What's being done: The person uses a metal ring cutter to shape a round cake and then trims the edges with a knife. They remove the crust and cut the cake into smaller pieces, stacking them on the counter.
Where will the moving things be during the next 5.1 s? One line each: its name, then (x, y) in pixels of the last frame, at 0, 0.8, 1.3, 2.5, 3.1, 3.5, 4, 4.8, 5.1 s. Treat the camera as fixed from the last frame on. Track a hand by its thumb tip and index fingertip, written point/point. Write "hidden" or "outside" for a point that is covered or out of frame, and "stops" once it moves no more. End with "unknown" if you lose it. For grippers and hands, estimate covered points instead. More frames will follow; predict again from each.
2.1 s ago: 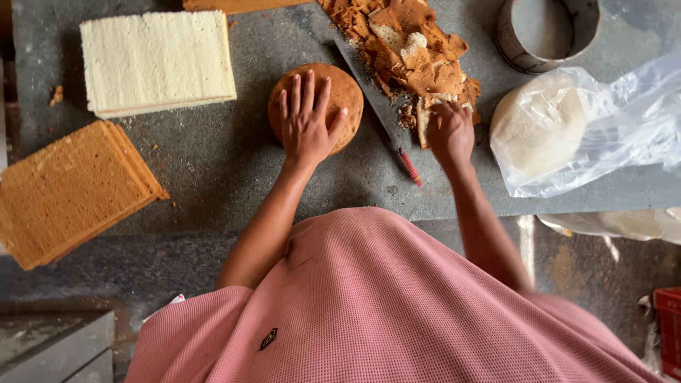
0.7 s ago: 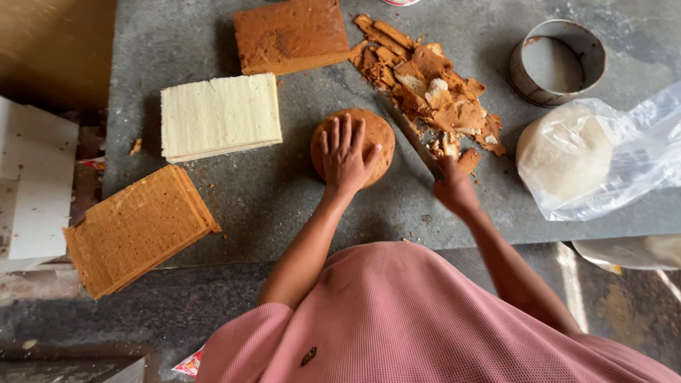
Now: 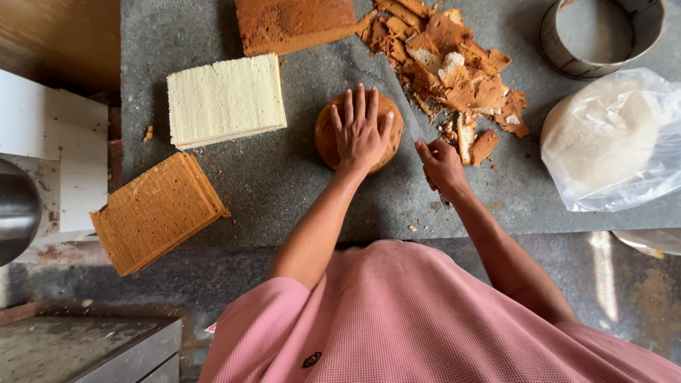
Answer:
long knife with red handle: (412, 126) (416, 153) (412, 157) (389, 156) (387, 157) (393, 170) (412, 165) (402, 149) (393, 137)
round cake crust slice: hidden hidden hidden hidden hidden hidden (388, 110) (415, 100) (415, 100)
left hand: (392, 112)/(373, 83) (389, 112)/(373, 84) (384, 112)/(369, 84) (382, 111)/(369, 83) (363, 121)/(348, 95) (366, 117)/(348, 92) (355, 128)/(326, 109) (367, 115)/(350, 90) (367, 115)/(349, 91)
right hand: (418, 143)/(422, 158) (419, 168)/(424, 182) (412, 168)/(417, 189) (389, 160)/(394, 180) (386, 158)/(395, 178) (396, 175)/(407, 194) (423, 172)/(431, 193) (411, 159)/(417, 179) (400, 150)/(408, 169)

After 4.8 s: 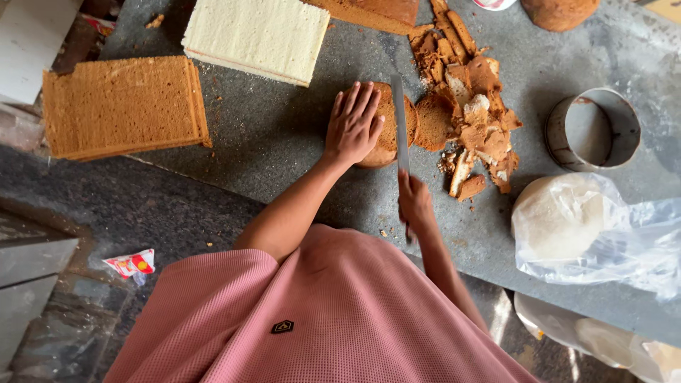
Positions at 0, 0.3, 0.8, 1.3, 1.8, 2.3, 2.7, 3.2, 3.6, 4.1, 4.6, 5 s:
long knife with red handle: (402, 157) (398, 143) (396, 145) (394, 157) (390, 170) (380, 167) (374, 164) (375, 180) (399, 152) (420, 160) (432, 162) (427, 181)
round brown cake: (375, 124) (373, 124) (374, 123) (373, 122) (374, 122) (374, 122) (374, 122) (373, 123) (372, 122) (374, 124) (389, 155) (388, 156)
ragged cake crust slice: hidden hidden hidden hidden hidden hidden hidden hidden (393, 109) (457, 133) stops
left hand: (384, 113)/(378, 83) (385, 112)/(378, 83) (347, 109)/(337, 88) (346, 110)/(338, 90) (346, 109)/(337, 89) (346, 109)/(337, 90) (346, 109)/(335, 89) (347, 108)/(322, 82) (353, 107)/(325, 81) (360, 113)/(338, 83) (357, 196)/(351, 168) (365, 192)/(351, 132)
right hand: (402, 170)/(399, 191) (396, 158)/(394, 179) (394, 161)/(388, 179) (394, 169)/(392, 192) (388, 175)/(389, 200) (379, 173)/(381, 197) (374, 177)/(378, 201) (378, 199)/(382, 222) (402, 163)/(401, 179) (420, 173)/(416, 195) (433, 179)/(427, 195) (427, 196)/(422, 215)

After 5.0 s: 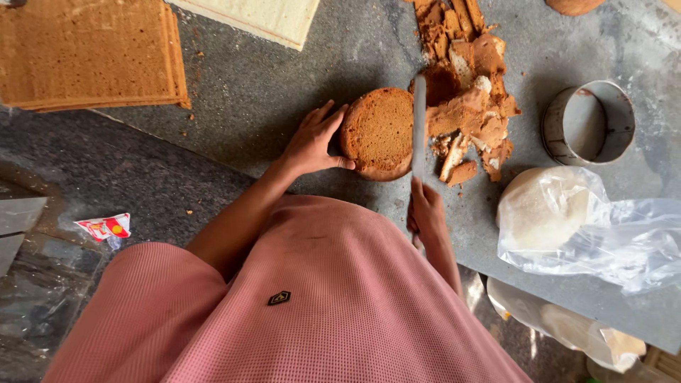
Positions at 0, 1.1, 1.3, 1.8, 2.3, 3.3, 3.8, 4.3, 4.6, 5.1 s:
long knife with red handle: (418, 163) (400, 162) (397, 188) (370, 177) (454, 172) (438, 173) (447, 174) (433, 137) (424, 143) (468, 211)
round brown cake: (381, 134) (384, 134) (385, 134) (384, 134) (380, 134) (381, 130) (395, 147) (392, 157) (387, 159) (392, 153)
left hand: (354, 170)/(344, 104) (357, 172)/(347, 107) (358, 170)/(347, 106) (357, 167)/(344, 110) (376, 111)/(347, 84) (362, 150)/(373, 98) (379, 163)/(400, 122) (377, 172)/(402, 137) (370, 178)/(395, 142) (375, 171)/(393, 129)
right hand: (417, 178)/(409, 198) (402, 181)/(398, 204) (398, 204)/(401, 228) (374, 196)/(376, 218) (445, 185)/(431, 198) (426, 186)/(413, 200) (423, 186)/(419, 199) (413, 166)/(412, 160) (404, 170)/(409, 163) (450, 262)/(450, 260)

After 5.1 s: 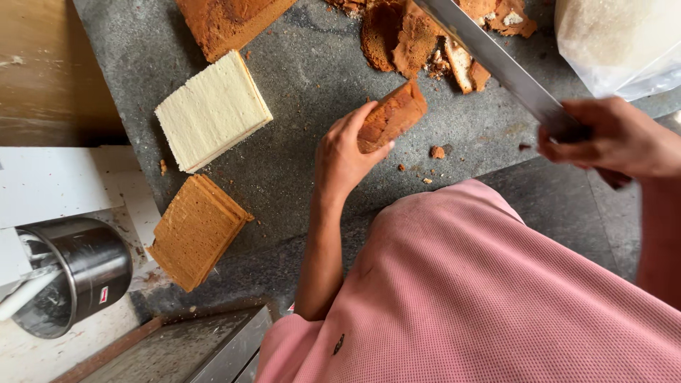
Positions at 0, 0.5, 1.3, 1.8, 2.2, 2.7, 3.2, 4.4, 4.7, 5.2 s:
long knife with red handle: (521, 87) (520, 94) (382, 100) (376, 78) (390, 92) (384, 81) (381, 86) (378, 107) (393, 115) (404, 122)
round brown cake: (390, 117) (378, 113) (352, 110) (348, 99) (352, 104) (352, 106) (352, 107) (335, 119) stops
left hand: (392, 143)/(372, 100) (384, 136)/(351, 89) (366, 110)/(327, 78) (372, 83)/(334, 57) (376, 92)/(339, 67) (376, 99)/(341, 70) (370, 102)/(331, 82) (347, 115)/(306, 103) stops
right hand: (545, 154)/(548, 149) (525, 145)/(521, 146) (409, 130)/(404, 110) (400, 107)/(391, 88) (419, 123)/(408, 101) (404, 103)/(404, 98) (389, 101)/(386, 89) (393, 121)/(390, 116) (412, 134)/(401, 116) (419, 138)/(413, 130)

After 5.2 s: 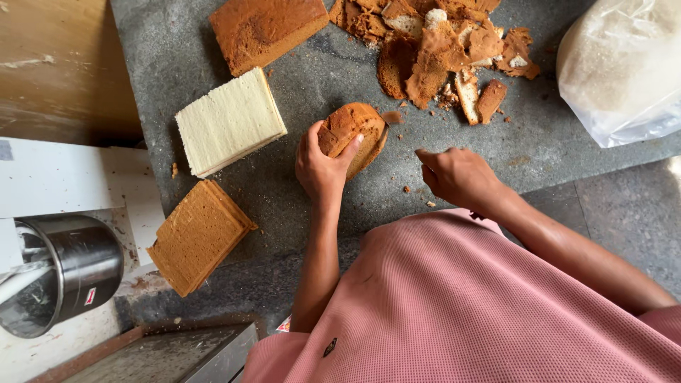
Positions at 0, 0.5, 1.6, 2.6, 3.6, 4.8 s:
long knife with red handle: (413, 149) (376, 138) (385, 149) (383, 149) (364, 140) (394, 145)
round brown cake: (350, 140) (341, 150) (343, 152) (341, 155) (348, 154) (349, 155)
left hand: (360, 137)/(321, 123) (358, 152)/(323, 120) (365, 148)/(343, 123) (359, 155)/(333, 128) (369, 142)/(338, 133) (374, 151)/(346, 129)
right hand: (426, 165)/(421, 157) (396, 164)/(386, 141) (404, 171)/(394, 152) (399, 169)/(390, 156) (392, 156)/(371, 134) (421, 171)/(405, 150)

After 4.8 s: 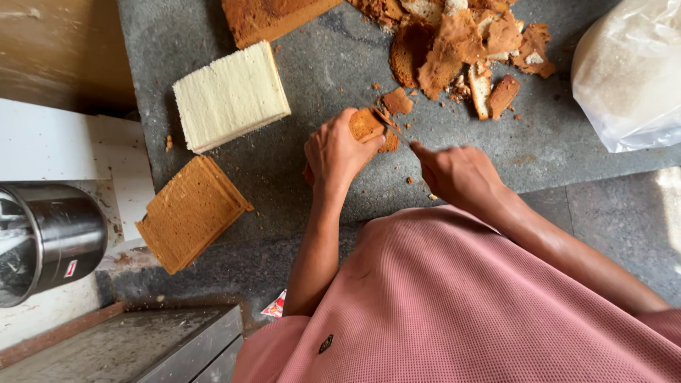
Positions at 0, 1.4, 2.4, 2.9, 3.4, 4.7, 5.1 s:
long knife with red handle: (401, 134) (369, 130) (368, 125) (372, 123) (383, 127) (379, 137) (387, 139)
left hand: (380, 138)/(353, 113) (368, 133)/(340, 115) (370, 125)/(343, 118) (368, 127)/(339, 107) (368, 127)/(343, 111) (366, 132)/(346, 118) (365, 134)/(342, 106)
right hand: (426, 162)/(412, 140) (408, 156)/(387, 132) (402, 149)/(381, 124) (404, 147)/(385, 121) (412, 151)/(396, 128) (405, 162)/(391, 134) (407, 159)/(394, 137)

